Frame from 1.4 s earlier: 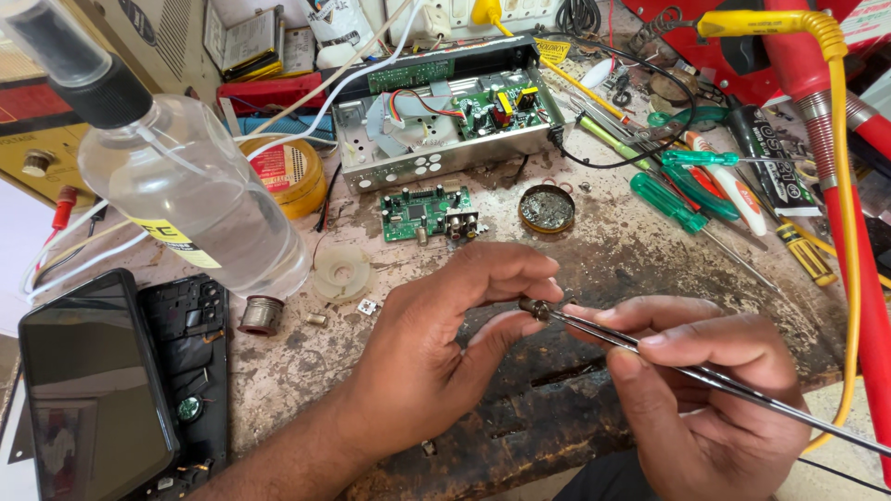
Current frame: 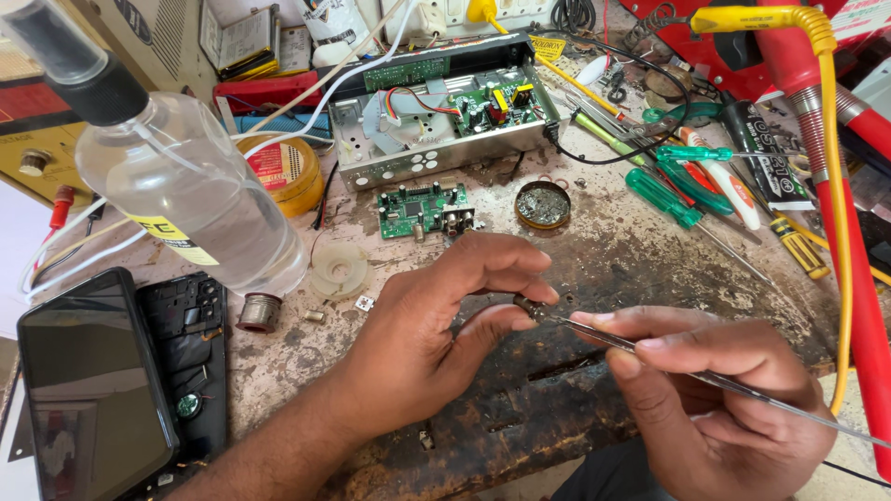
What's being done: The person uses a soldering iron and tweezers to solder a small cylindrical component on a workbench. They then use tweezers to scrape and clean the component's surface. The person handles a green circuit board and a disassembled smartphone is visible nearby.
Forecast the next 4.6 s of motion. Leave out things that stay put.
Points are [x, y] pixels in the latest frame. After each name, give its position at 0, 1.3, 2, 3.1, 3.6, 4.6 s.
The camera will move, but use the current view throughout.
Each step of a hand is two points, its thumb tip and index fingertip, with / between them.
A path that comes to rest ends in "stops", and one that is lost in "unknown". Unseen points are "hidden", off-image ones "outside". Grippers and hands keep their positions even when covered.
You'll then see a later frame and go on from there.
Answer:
small cylindrical metal connector: [529, 306] [509, 275] [598, 336] outside outside outside
long metal tweezers: [713, 379] [674, 381] [721, 453] outside outside outside
left hand: [517, 317]/[537, 261] [491, 270]/[529, 249] [590, 364]/[616, 308] outside outside/[665, 494] outside
right hand: [622, 350]/[647, 348] [624, 337]/[630, 289] [712, 463]/[779, 325] outside/[677, 498] outside outside

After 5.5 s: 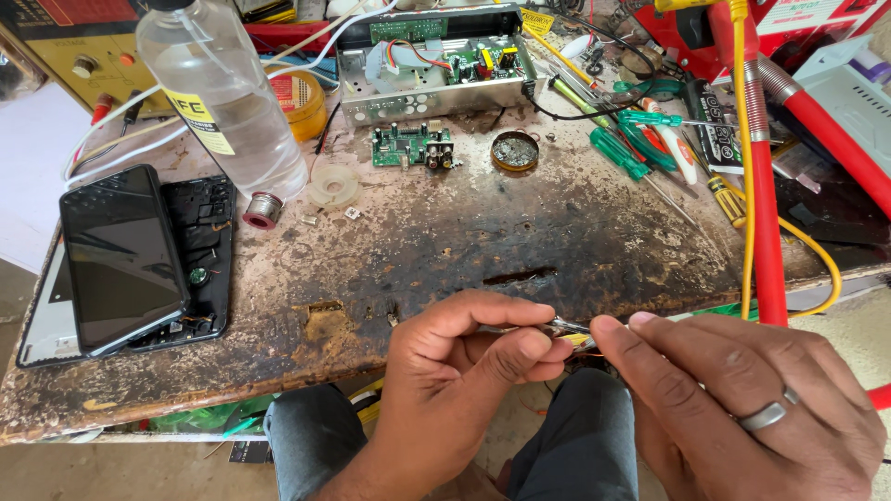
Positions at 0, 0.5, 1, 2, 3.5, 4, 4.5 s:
long metal tweezers: [613, 335] [616, 338] [614, 335] [616, 342] [642, 349] [641, 353] [634, 346]
left hand: [532, 342]/[542, 315] [535, 340]/[524, 267] [543, 340]/[550, 297] [545, 337]/[560, 298] [541, 330]/[552, 293] [551, 343]/[556, 303] [553, 343]/[562, 310]
right hand: [634, 366]/[608, 324] [660, 381]/[619, 330] [632, 358]/[613, 316] [615, 344]/[621, 315] [585, 321]/[607, 302] [588, 322]/[609, 303] [594, 309]/[611, 307]

